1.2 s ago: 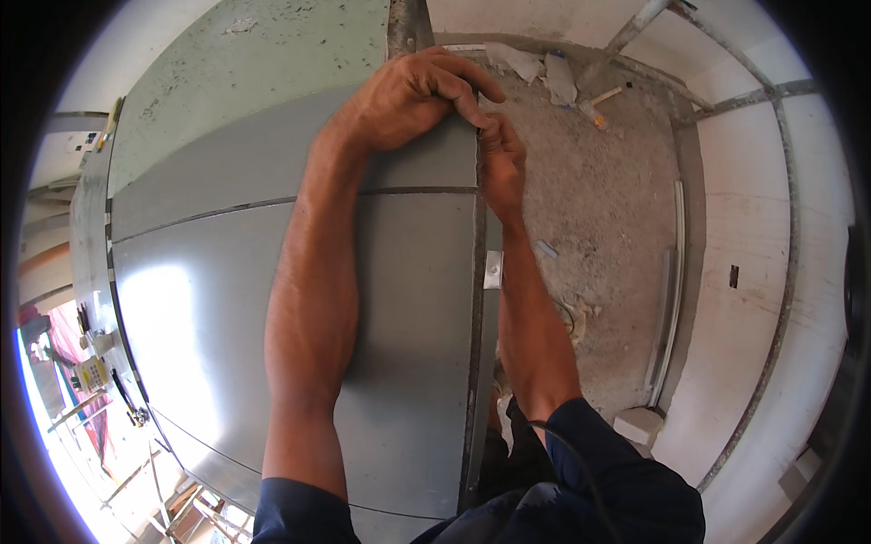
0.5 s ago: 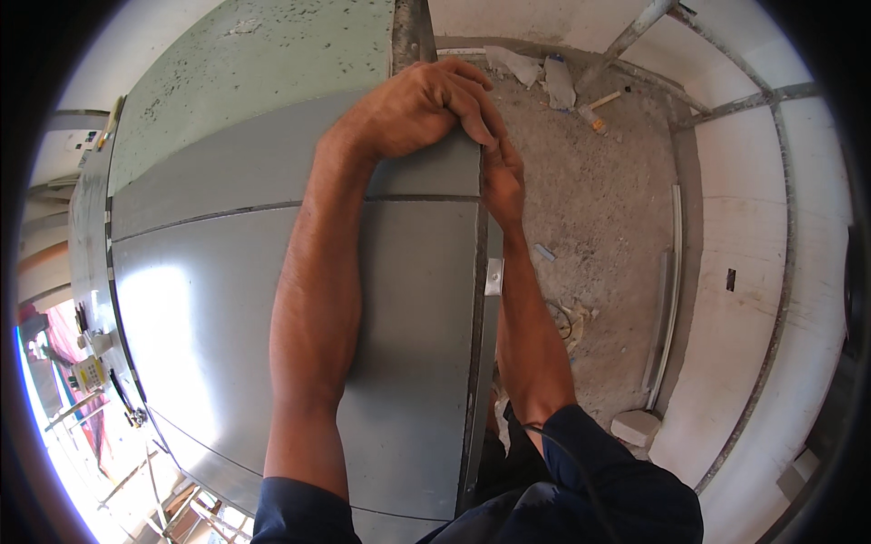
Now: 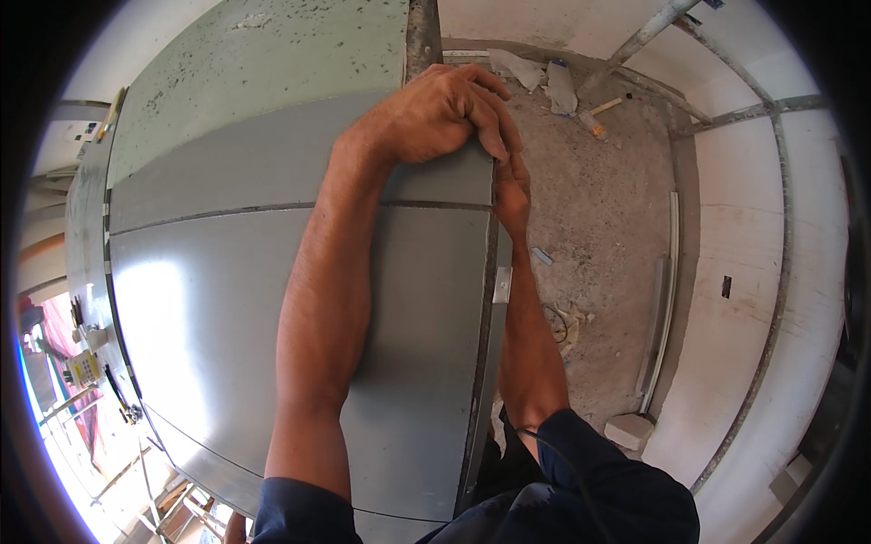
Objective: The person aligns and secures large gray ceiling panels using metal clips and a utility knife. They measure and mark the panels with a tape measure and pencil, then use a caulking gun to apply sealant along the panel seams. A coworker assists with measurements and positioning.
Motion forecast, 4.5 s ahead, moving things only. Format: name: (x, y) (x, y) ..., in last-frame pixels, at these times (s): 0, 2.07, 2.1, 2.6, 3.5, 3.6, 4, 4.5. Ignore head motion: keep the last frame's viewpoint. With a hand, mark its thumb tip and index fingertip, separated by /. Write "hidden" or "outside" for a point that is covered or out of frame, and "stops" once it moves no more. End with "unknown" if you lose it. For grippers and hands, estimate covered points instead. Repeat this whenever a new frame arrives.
left hand: (477, 136)/(501, 156) (462, 202)/(501, 204) (462, 201)/(500, 204) (470, 191)/(503, 197) (465, 202)/(497, 212) (464, 204)/(496, 214) (460, 211)/(496, 225) (456, 223)/(494, 241)
right hand: (506, 149)/(485, 114) (502, 210)/(477, 201) (502, 209)/(477, 200) (503, 198)/(481, 183) (481, 222)/(470, 205) (478, 222)/(466, 205) (481, 237)/(468, 222) (481, 256)/(467, 244)

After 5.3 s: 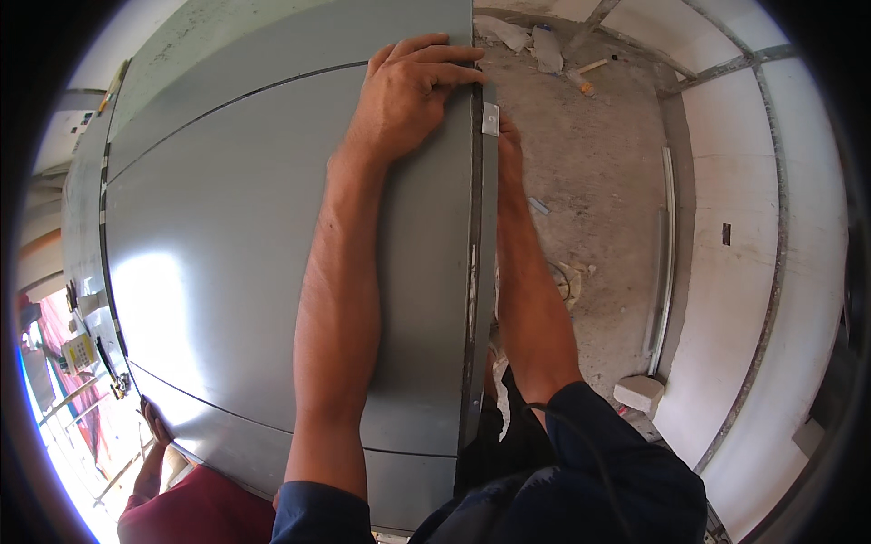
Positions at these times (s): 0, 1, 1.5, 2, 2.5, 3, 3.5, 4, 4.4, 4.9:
left hand: (451, 77)/(480, 80) (451, 89)/(479, 101) (452, 96)/(480, 102) (443, 97)/(479, 107) (445, 98)/(488, 96) (456, 99)/(487, 95) (457, 98)/(486, 98) (457, 112)/(489, 116) (457, 130)/(486, 134) (459, 143)/(488, 146)
right hand: (470, 112)/(458, 104) (475, 126)/(458, 120) (487, 157)/(459, 145) (480, 155)/(447, 153) (483, 133)/(453, 131) (482, 135)/(455, 127) (484, 135)/(453, 127) (480, 152)/(454, 136) (482, 169)/(455, 151) (481, 172)/(456, 158)

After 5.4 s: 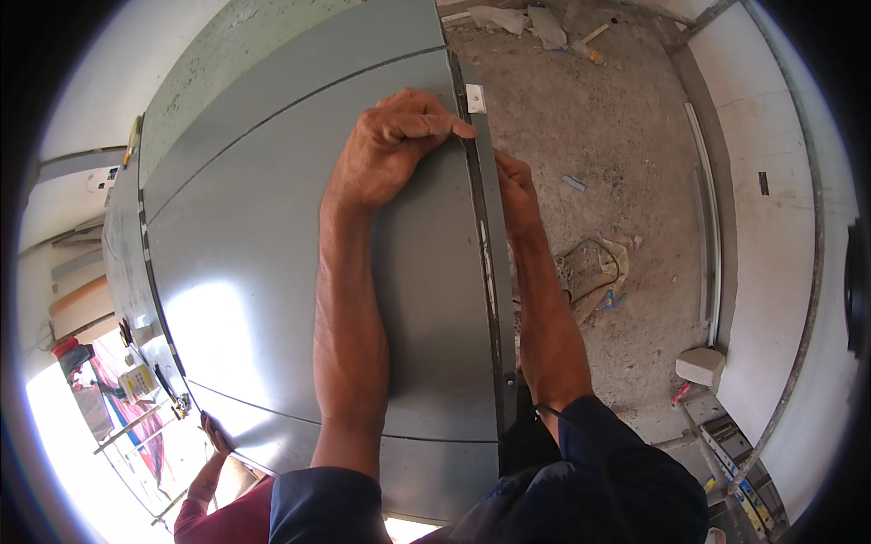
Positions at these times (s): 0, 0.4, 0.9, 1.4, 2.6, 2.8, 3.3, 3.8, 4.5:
left hand: (446, 139)/(472, 137) (456, 162)/(480, 160) (458, 188)/(482, 186) (463, 203)/(485, 199) (476, 257)/(489, 260) (475, 263)/(490, 270) (476, 287)/(491, 297) (480, 297)/(495, 309) (483, 320)/(496, 330)
right hand: (485, 163)/(459, 152) (490, 187)/(466, 173) (494, 210)/(469, 193) (492, 220)/(468, 205) (495, 265)/(473, 250) (497, 275)/(475, 258) (498, 298)/(479, 280) (502, 313)/(480, 292) (503, 329)/(473, 311)

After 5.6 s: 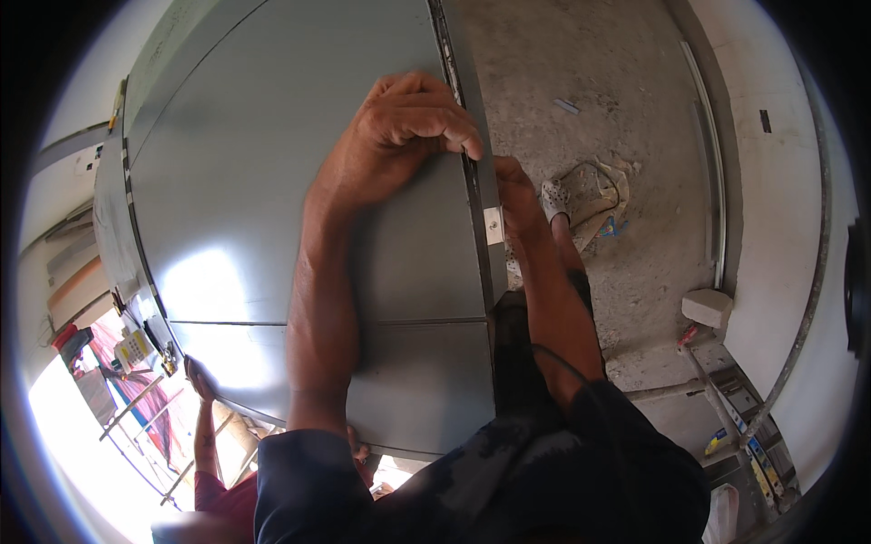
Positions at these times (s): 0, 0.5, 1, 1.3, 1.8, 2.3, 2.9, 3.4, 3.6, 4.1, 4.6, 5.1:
left hand: (459, 141)/(472, 150) (452, 105)/(456, 116) (448, 121)/(456, 138) (448, 124)/(460, 139) (441, 133)/(459, 148) (451, 140)/(464, 158) (458, 136)/(468, 153) (450, 138)/(463, 160) (441, 140)/(462, 162) (437, 146)/(462, 167) (446, 168)/(468, 186) (454, 174)/(471, 196)
right hand: (489, 175)/(449, 166) (474, 133)/(448, 124) (475, 159)/(451, 145) (477, 168)/(449, 157) (481, 179)/(450, 174) (480, 190)/(454, 174) (480, 170)/(454, 155) (477, 182)/(459, 177) (473, 188)/(460, 184) (474, 193)/(462, 194) (482, 210)/(459, 200) (493, 225)/(465, 217)

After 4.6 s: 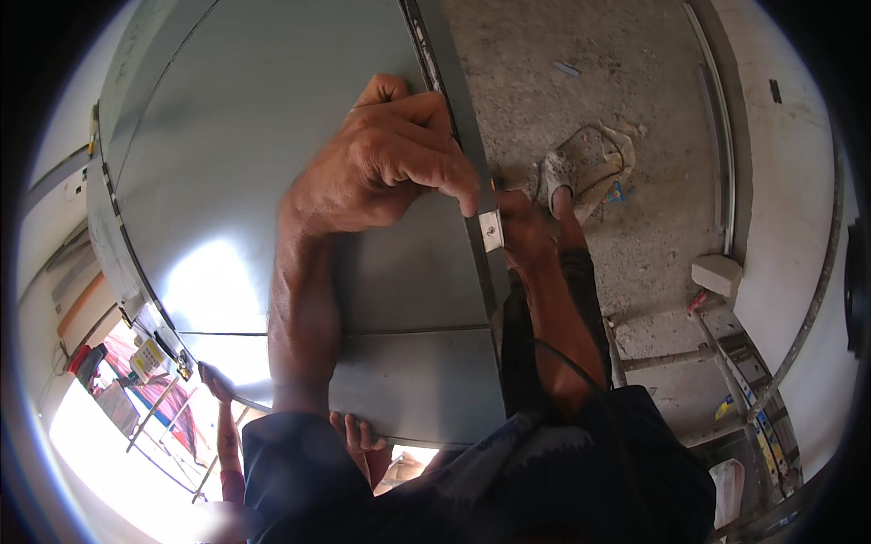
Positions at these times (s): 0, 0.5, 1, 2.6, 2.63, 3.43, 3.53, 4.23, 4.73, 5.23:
yellow and black utility knife: hidden hidden hidden hidden hidden (503, 315) (503, 314) (664, 272) (728, 283) (716, 68)
narrow gray panel strip with metal clips: (452, 75) (454, 74) (453, 78) (453, 106) (453, 106) (462, 99) (460, 106) (514, 138) stops
left hand: (433, 179)/(460, 201) (442, 186)/(463, 213) (450, 203)/(463, 225) (459, 283)/(476, 301) (460, 286)/(477, 301) (471, 302)/(487, 311) (475, 321)/(491, 329) (377, 226)/(390, 191) (395, 285)/(400, 265) (360, 265)/(340, 247)
right hand: (479, 213)/(453, 201) (492, 232)/(461, 220) (482, 237)/(470, 237) (491, 300)/(463, 279) (491, 300)/(464, 280) (500, 309)/(488, 309) (496, 318)/(485, 310) (679, 243)/(669, 241) (740, 252)/(727, 264) (710, 28)/(698, 36)

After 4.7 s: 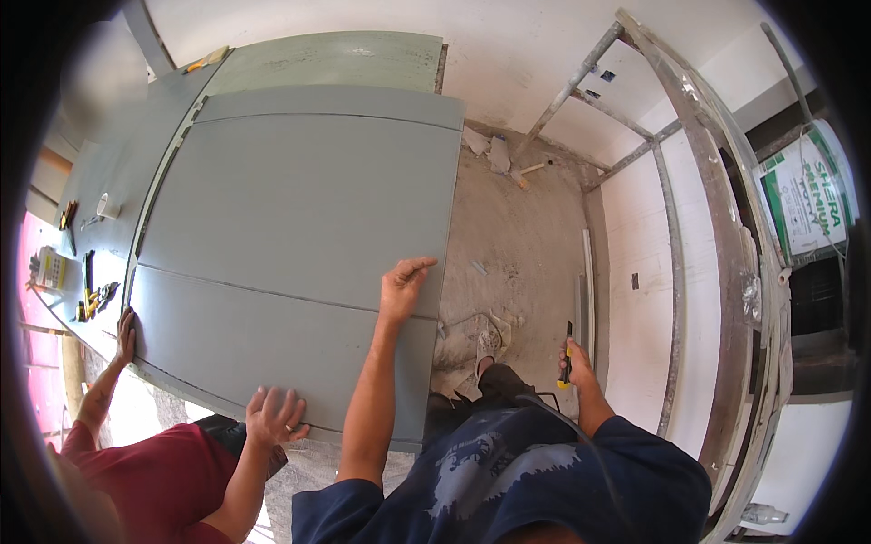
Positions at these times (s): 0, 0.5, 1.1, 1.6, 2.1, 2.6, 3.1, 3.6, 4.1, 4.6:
yellow and black utility knife: (565, 358) (565, 254) (539, 159) (480, 82) (407, 52) (368, 72) (347, 74) (363, 64) stops
left hand: (425, 269)/(432, 261) (410, 261)/(408, 250) (397, 264)/(395, 252) (391, 270)/(387, 262) (405, 224)/(393, 227) (538, 204)/(531, 214) (519, 208)/(512, 215) (522, 261)/(516, 266) (497, 100)/(485, 92) (520, 205)/(514, 209)
right hand: (570, 338)/(563, 347) (567, 232)/(559, 237) (536, 138)/(532, 144) (473, 58)/(467, 66) (403, 36)/(391, 41) (362, 64)/(352, 66) (349, 64)/(341, 57) (394, 81)/(397, 93) (441, 89)/(436, 98) (526, 186)/(524, 191)

